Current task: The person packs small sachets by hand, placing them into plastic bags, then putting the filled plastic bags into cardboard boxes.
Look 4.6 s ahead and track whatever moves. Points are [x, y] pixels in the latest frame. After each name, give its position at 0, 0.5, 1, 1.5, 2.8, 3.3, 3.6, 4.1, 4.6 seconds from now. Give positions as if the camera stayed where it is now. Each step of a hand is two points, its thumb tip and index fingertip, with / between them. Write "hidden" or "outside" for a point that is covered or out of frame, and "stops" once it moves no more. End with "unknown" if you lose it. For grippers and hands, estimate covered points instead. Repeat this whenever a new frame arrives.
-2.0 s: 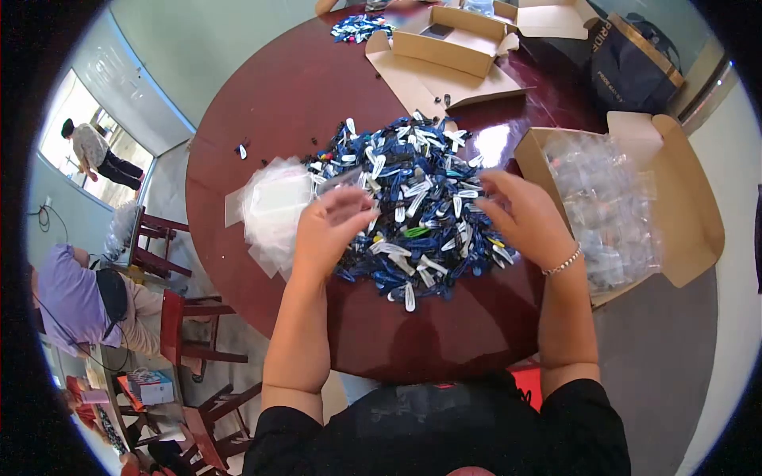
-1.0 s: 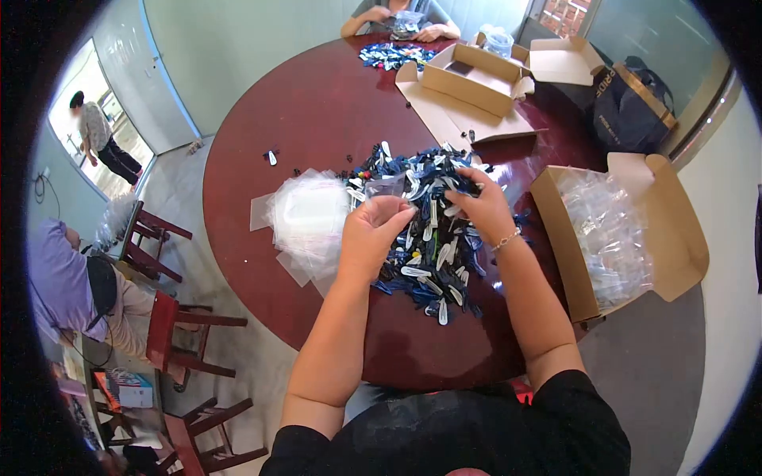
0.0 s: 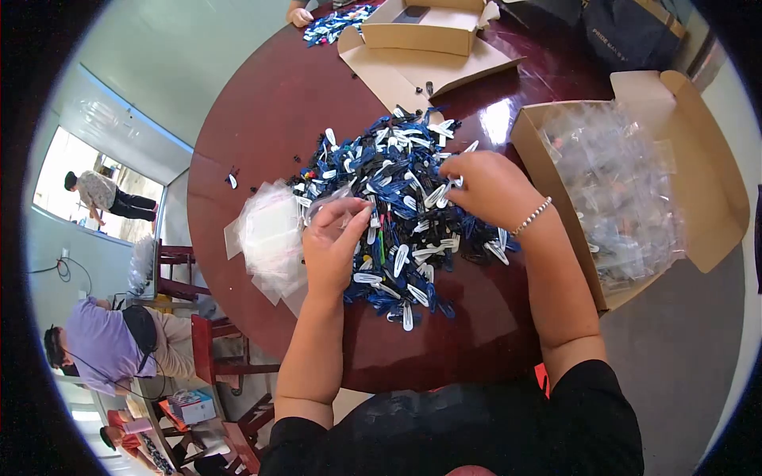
clear plastic bag: [333, 206] [333, 211] [349, 219] [355, 226] [359, 236] [371, 241] [366, 227] [350, 218] [334, 215]
small black hair clips: hidden [454, 194] [442, 193] [418, 209] [392, 223] [396, 224] [393, 217] [392, 230] [384, 228]
left hand: [363, 214]/[362, 203] [356, 219]/[354, 208] [366, 224]/[362, 211] [370, 226]/[359, 211] [379, 241]/[378, 235] [382, 241]/[377, 241] [378, 235]/[379, 238] [372, 232]/[379, 234] [362, 228]/[369, 234]
right hand: [450, 194]/[447, 173] [456, 201]/[457, 192] [444, 206]/[446, 196] [423, 219]/[414, 206] [407, 233]/[401, 221] [404, 229]/[407, 223] [403, 228]/[400, 209] [400, 244]/[391, 227] [396, 235]/[395, 221]

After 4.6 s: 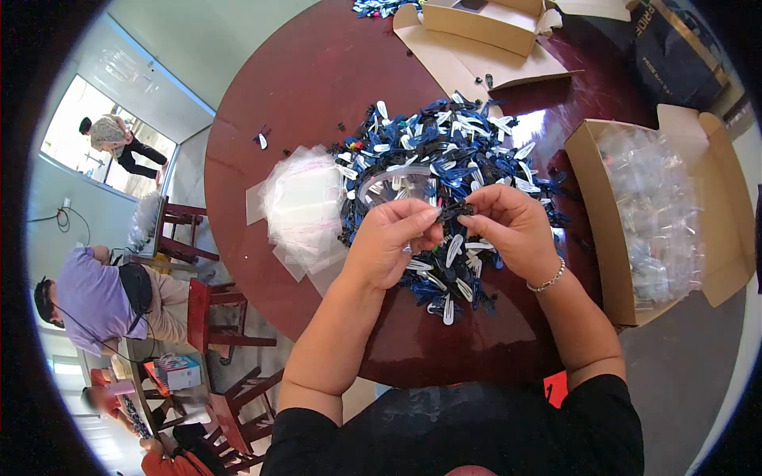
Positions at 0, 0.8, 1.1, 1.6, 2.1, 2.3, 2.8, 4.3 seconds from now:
clear plastic bag: [399, 190] [402, 193] [398, 191] [401, 194] [388, 195] [367, 186] [392, 184] [399, 191]
small black hair clips: [452, 213] [454, 217] [451, 213] [454, 218] [456, 212] [455, 212] [459, 204] [471, 207]
left hand: [428, 210]/[434, 217] [434, 214]/[440, 219] [428, 210]/[438, 215] [431, 212]/[440, 219] [422, 204]/[429, 213] [392, 189]/[399, 195] [422, 198]/[426, 200] [422, 201]/[424, 201]
right hand: [465, 223]/[466, 208] [459, 231]/[459, 209] [459, 234]/[452, 206] [463, 229]/[458, 223] [467, 215]/[463, 208] [463, 218]/[456, 208] [469, 212]/[459, 196] [485, 193]/[477, 194]

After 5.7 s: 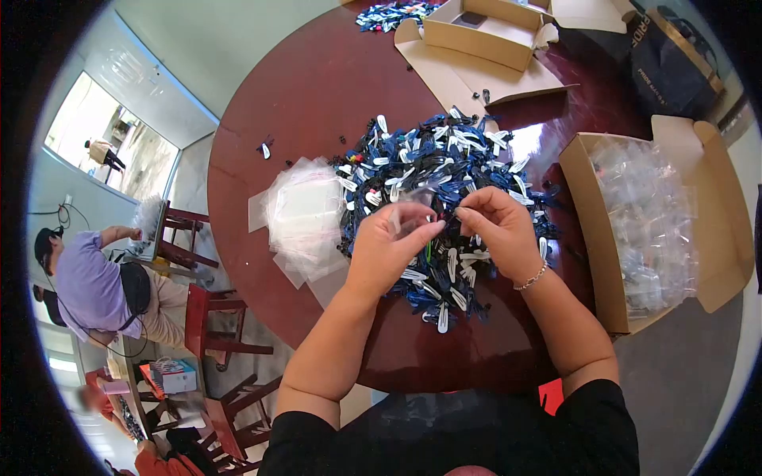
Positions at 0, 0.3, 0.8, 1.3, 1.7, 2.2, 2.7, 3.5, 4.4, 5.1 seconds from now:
clear plastic bag: [413, 211] [424, 220] [429, 233] [401, 193] [393, 188] [397, 192] [417, 214] [417, 202] [416, 203] [422, 214]
left hand: [435, 225]/[430, 217] [436, 230]/[435, 228] [444, 235]/[445, 235] [426, 219]/[425, 204] [423, 215]/[416, 190] [421, 215]/[419, 196] [436, 233]/[432, 209] [436, 229]/[437, 209] [436, 228]/[435, 210] [439, 235]/[440, 217]
right hand: [461, 213]/[461, 208] [455, 214]/[453, 209] [469, 206]/[460, 214] [489, 197]/[486, 209] [462, 233]/[460, 222] [453, 264]/[445, 258] [462, 243]/[459, 235] [490, 268]/[486, 257] [504, 272]/[492, 254] [487, 297]/[483, 291]

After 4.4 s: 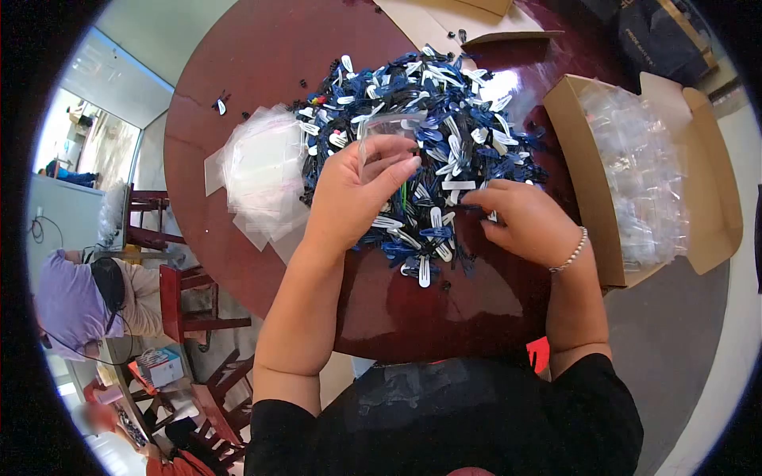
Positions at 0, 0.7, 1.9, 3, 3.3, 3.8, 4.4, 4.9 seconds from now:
clear plastic bag: [388, 138] [395, 151] [402, 146] [362, 129] [372, 127] [394, 135] [422, 160] [413, 166]
gray hair clip: hidden hidden hidden hidden [496, 144] [515, 129] [458, 174] hidden
left hand: [412, 165]/[410, 145] [417, 173]/[416, 153] [420, 174]/[417, 153] [362, 126]/[411, 125] [391, 141]/[418, 130] [414, 161]/[432, 146] [435, 192]/[436, 180] [422, 185]/[421, 173]
right hand: [491, 217]/[477, 197] [474, 245]/[469, 238] [455, 286]/[444, 274] [517, 158]/[523, 139] [496, 158]/[496, 143] [513, 139]/[501, 142] [465, 187]/[454, 181] [471, 199]/[464, 181]

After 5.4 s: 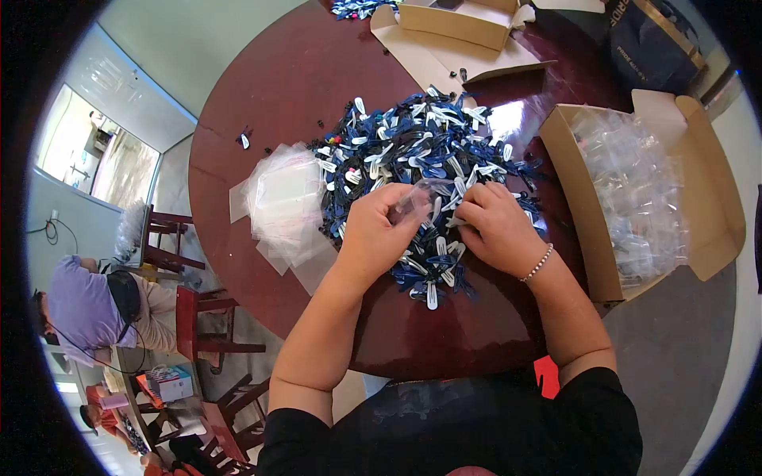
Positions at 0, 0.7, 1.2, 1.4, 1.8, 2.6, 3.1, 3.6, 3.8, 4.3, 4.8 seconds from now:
clear plastic bag: [419, 200] [432, 202] [450, 230] [448, 227] [496, 190] [634, 194] hidden hidden hidden hidden hidden
clear plastic bag: [314, 269] [314, 269] [314, 269] [314, 269] [314, 269] [314, 269] [314, 269] [303, 268] [298, 258] [385, 132] [364, 154]
white rectangular hair clip: [457, 220] [486, 196] [457, 223] [434, 233] hidden hidden hidden hidden hidden hidden hidden
left hand: [425, 213]/[422, 205] [445, 234]/[449, 217] [458, 270]/[471, 244] [460, 259]/[471, 233] [452, 240]/[459, 205] [429, 212]/[437, 197] [445, 287]/[424, 283] [446, 301]/[417, 300] [436, 290]/[414, 289] [381, 174]/[342, 145] [360, 167]/[374, 167]
right hand: [467, 228]/[465, 218] [485, 210]/[485, 203] [455, 237]/[453, 213] [462, 237]/[461, 189] [521, 184]/[524, 183] [628, 183]/[636, 176] [352, 230]/[339, 212] [324, 285]/[318, 274] [323, 248]/[320, 241] [436, 141]/[433, 133] [412, 166]/[418, 134]

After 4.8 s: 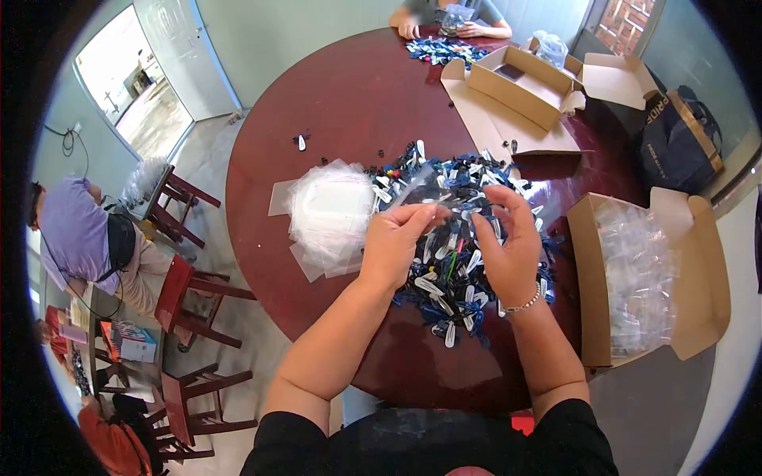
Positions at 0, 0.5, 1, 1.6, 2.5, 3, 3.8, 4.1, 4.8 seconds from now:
clear plastic bag: [436, 196] [447, 218] [476, 224] [460, 243] [455, 256] [449, 227] [454, 235] [454, 231] [437, 216]
left hand: [431, 207]/[440, 209] [453, 240]/[454, 237] [458, 253]/[465, 238] [449, 256]/[458, 225] [459, 273]/[464, 242] [455, 254]/[446, 236] [463, 255]/[454, 239] [461, 254]/[453, 235] [446, 235]/[437, 220]
right hand: [478, 219]/[491, 194] [460, 247]/[448, 229] [478, 248]/[478, 237] [456, 275]/[447, 255] [450, 280]/[445, 270] [532, 217]/[529, 208] [497, 298]/[524, 255] [482, 264]/[494, 235] [499, 211]/[489, 197]

